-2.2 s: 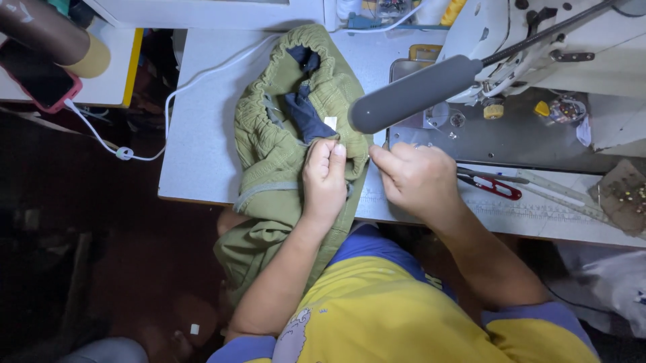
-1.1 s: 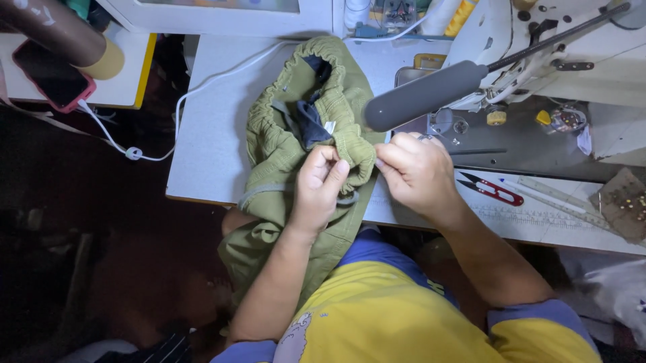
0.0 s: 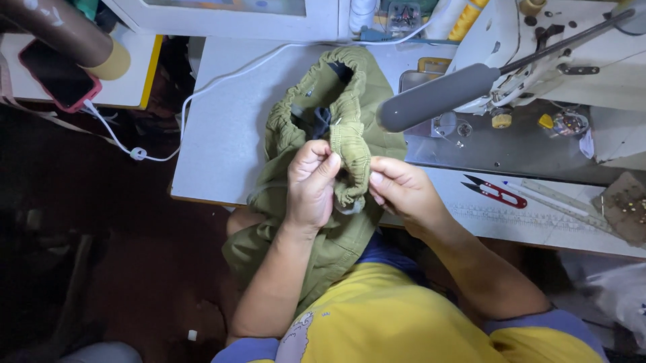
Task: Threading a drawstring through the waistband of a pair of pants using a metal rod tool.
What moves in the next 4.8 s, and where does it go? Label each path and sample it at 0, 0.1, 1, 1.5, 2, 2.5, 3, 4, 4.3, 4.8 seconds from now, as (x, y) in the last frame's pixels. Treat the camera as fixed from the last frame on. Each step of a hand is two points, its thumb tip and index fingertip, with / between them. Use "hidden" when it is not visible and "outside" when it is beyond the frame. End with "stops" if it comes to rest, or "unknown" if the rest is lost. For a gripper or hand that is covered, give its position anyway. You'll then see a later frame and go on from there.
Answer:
olive green pants: (318, 182) (319, 181) (320, 185) (323, 185) (324, 184) (325, 186) (330, 185) (333, 185) (331, 182) (330, 179)
thin metal rod: hidden hidden (488, 200) (474, 176) (473, 190) hidden hidden (378, 248) (366, 250) (368, 249)
left hand: (337, 153)/(335, 156) (337, 152)/(336, 154) (348, 170)/(353, 155) (349, 158)/(360, 152) (351, 161)/(358, 162) (354, 166)/(359, 161) (375, 181)/(363, 158) (355, 130)/(350, 155) (339, 136)/(343, 145) (343, 133)/(340, 150)
right hand: (373, 173)/(357, 165) (370, 174)/(356, 160) (405, 171)/(379, 153) (398, 163)/(378, 150) (394, 163)/(386, 163) (379, 175)/(375, 187) (379, 175)/(369, 172) (364, 173)/(363, 166) (359, 176)/(358, 168) (356, 175)/(358, 166)

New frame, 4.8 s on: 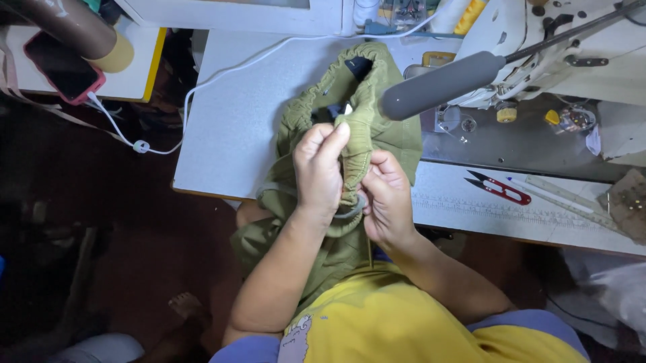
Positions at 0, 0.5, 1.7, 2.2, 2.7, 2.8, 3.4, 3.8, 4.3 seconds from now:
thin metal rod: (368, 244) (371, 248) hidden hidden hidden hidden (417, 196) (419, 201) (418, 207)
left hand: (345, 127)/(341, 144) (345, 130)/(334, 143) (343, 142)/(351, 133) (330, 146)/(333, 136) (335, 146)/(331, 151) (329, 143)/(328, 154) (309, 149)/(311, 149) (321, 158)/(320, 157) (322, 158)/(320, 152)
right hand: (358, 169)/(359, 161) (363, 168)/(366, 160) (369, 164)/(366, 154) (361, 164)/(358, 150) (364, 162)/(357, 147) (362, 158)/(355, 146) (353, 166)/(334, 150) stops

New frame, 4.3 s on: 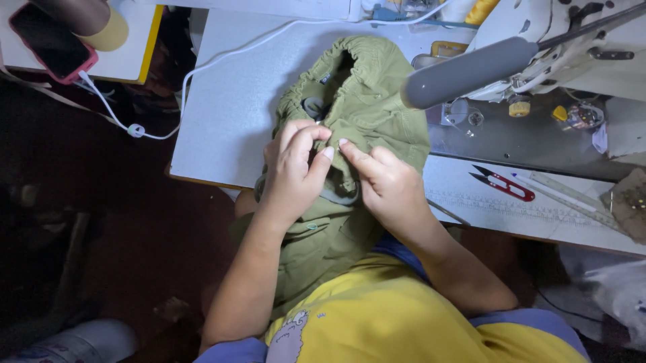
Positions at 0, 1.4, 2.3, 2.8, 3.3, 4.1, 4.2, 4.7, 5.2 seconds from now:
thin metal rod: (426, 200) (445, 207) (418, 236) (422, 230) (382, 167) (386, 167) (384, 166) (470, 215) (474, 142)
left hand: (329, 146)/(327, 140) (336, 133)/(332, 152) (365, 143)/(364, 154) (368, 123)/(365, 139) (370, 133)/(366, 148) (374, 146)/(368, 157) (373, 148)/(369, 154) (375, 154)/(371, 162) (360, 149)/(362, 163)
right hand: (366, 166)/(342, 143) (377, 172)/(358, 155) (386, 180)/(388, 187) (394, 160)/(388, 165) (389, 168)/(383, 172) (393, 175)/(384, 182) (392, 171)/(384, 176) (409, 171)/(401, 174) (406, 153)/(397, 154)

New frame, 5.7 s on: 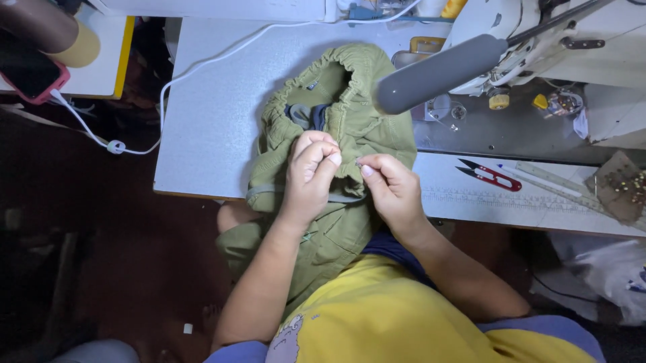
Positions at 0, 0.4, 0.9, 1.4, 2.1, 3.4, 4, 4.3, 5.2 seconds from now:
olive green pants: (327, 174) (325, 173) (322, 178) (323, 181) (323, 180) (329, 183) (318, 179) (290, 188) (341, 197)
thin metal rod: (359, 164) (444, 173) (429, 168) (409, 195) (429, 183) (358, 152) (297, 244) (335, 232) (468, 188)
left hand: (336, 153)/(337, 164) (333, 148)/(335, 154) (323, 160)/(320, 167) (318, 164)/(316, 171) (328, 168)/(329, 159) (330, 164)/(331, 168) (321, 116)/(318, 113) (119, 116)/(135, 80) (356, 135)/(356, 139)
right hand: (367, 166)/(358, 161) (364, 156)/(360, 153) (349, 163)/(346, 164) (345, 176)/(335, 173) (360, 168)/(348, 163) (352, 163)/(354, 154) (301, 250)/(296, 246) (393, 211)/(374, 232) (393, 152)/(394, 139)

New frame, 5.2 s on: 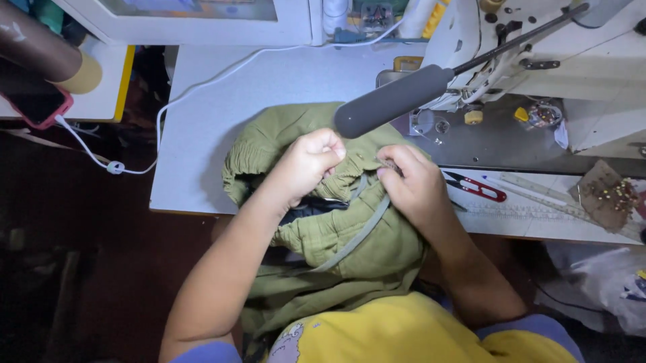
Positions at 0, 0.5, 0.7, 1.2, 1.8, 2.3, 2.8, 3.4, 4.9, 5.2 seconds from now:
olive green pants: (328, 212) (329, 207) (329, 207) (325, 207) (335, 211) (336, 209) (325, 203) (325, 204) (305, 218) (319, 213)
thin metal rod: (449, 201) (451, 195) (388, 166) (396, 164) (461, 243) (448, 248) hidden hidden (416, 179) (423, 195)
left hand: (341, 152)/(341, 155) (350, 186)/(341, 159) (356, 191)/(344, 163) (310, 169)/(318, 162) (338, 185)/(351, 178) (343, 200)/(345, 188) (355, 230)/(356, 208) (362, 214)/(362, 222) (281, 180)/(295, 167) (291, 178)/(299, 174)
right hand: (377, 167)/(377, 155) (378, 166)/(378, 160) (379, 163)/(377, 163) (397, 164)/(389, 154) (382, 210)/(364, 189) (376, 213)/(358, 204) (396, 229)/(375, 207) (379, 224)/(374, 235) (344, 184)/(332, 176) (378, 215)/(362, 183)

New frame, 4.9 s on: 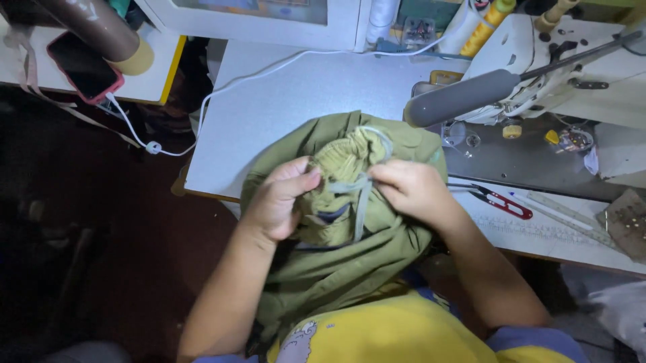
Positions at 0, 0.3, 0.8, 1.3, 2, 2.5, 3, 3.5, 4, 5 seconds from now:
olive green pants: (338, 212) (351, 209) (357, 207) (358, 204) (358, 206) (357, 205) (354, 202) (353, 196) stops
thin metal rod: (449, 186) (457, 201) (476, 235) (502, 254) hidden hidden hidden hidden hidden hidden
left hand: (324, 171)/(337, 161) (328, 173)/(335, 170) (333, 173)/(342, 176) (335, 174)/(346, 177) (334, 177)/(346, 179) (341, 180)/(355, 181) (375, 193)/(362, 182) (384, 203)/(388, 195) (382, 200)/(383, 198) (396, 197)/(397, 198)
right hand: (376, 184)/(366, 176) (415, 213)/(404, 181) (403, 210)/(375, 184) (404, 208)/(365, 178) (392, 210)/(366, 177) (394, 203)/(367, 177) (397, 204)/(375, 188) (404, 219)/(396, 212) (407, 214)/(398, 206) (415, 232)/(415, 236)

